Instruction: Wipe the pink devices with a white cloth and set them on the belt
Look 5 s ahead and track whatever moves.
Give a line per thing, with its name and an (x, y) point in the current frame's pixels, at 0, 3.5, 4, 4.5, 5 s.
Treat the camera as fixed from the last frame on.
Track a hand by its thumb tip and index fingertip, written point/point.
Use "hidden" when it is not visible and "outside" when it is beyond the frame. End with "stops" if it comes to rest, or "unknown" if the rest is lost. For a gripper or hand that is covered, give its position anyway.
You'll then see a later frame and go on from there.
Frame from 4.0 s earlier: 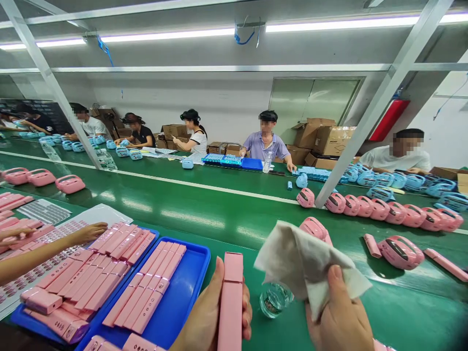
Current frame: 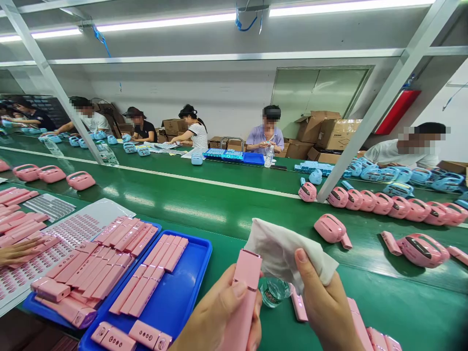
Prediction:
white cloth: (285, 253) (282, 299) (254, 309) (409, 327) (333, 315)
slim pink device: (241, 300) (206, 277) (227, 292) (392, 299) (344, 306)
left hand: (246, 279)/(257, 296) (197, 241)/(222, 250) (209, 260)/(242, 245) (199, 267)/(198, 260) (176, 274)/(171, 269)
right hand: (291, 252)/(277, 240) (300, 287)/(292, 285) (240, 337)/(237, 280) (382, 314)/(381, 305) (324, 312)/(324, 315)

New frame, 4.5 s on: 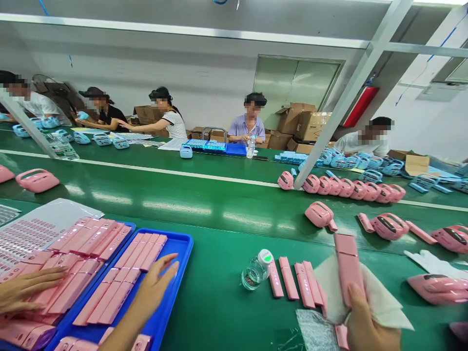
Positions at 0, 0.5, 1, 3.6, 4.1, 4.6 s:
white cloth: (362, 292) (304, 290) hidden hidden hidden (285, 240)
slim pink device: (350, 271) (313, 281) hidden hidden hidden hidden
left hand: (176, 266)/(176, 258) (153, 275)/(148, 270) (168, 262)/(167, 264) (182, 298)/(207, 283) (175, 291)/(203, 281) (164, 281)/(199, 279)
right hand: (342, 286)/(342, 277) (297, 289)/(297, 292) unknown

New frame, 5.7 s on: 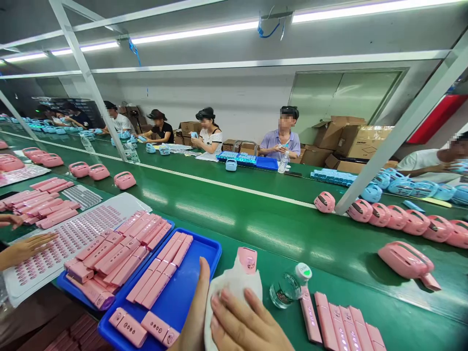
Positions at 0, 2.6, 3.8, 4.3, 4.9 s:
white cloth: (233, 292) (305, 276) (283, 282) (306, 290) (281, 283)
slim pink device: (242, 285) (256, 314) (263, 322) (264, 320) (263, 332)
left hand: (214, 258)/(254, 268) (249, 275)/(273, 319) (238, 281)/(279, 305) (276, 310)/(282, 306) (261, 289)/(276, 341)
right hand: (231, 332)/(216, 305) (298, 287)/(284, 266) (289, 316)/(278, 282) (311, 292)/(292, 274) (283, 334)/(275, 284)

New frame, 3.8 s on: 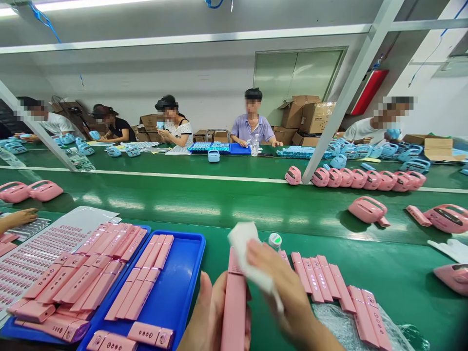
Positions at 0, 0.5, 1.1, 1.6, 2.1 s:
white cloth: (252, 258) (275, 259) (247, 261) (286, 250) (280, 259)
slim pink device: (235, 300) (234, 299) (237, 309) (225, 302) (232, 305)
left hand: (206, 271)/(251, 280) (241, 287)/(252, 280) (233, 271)/(250, 313) (221, 263)/(242, 303) (233, 273)/(250, 284)
right hand: (259, 286)/(247, 260) (278, 259)/(263, 248) (252, 306)/(242, 263) (294, 241)/(282, 237) (286, 252)/(275, 240)

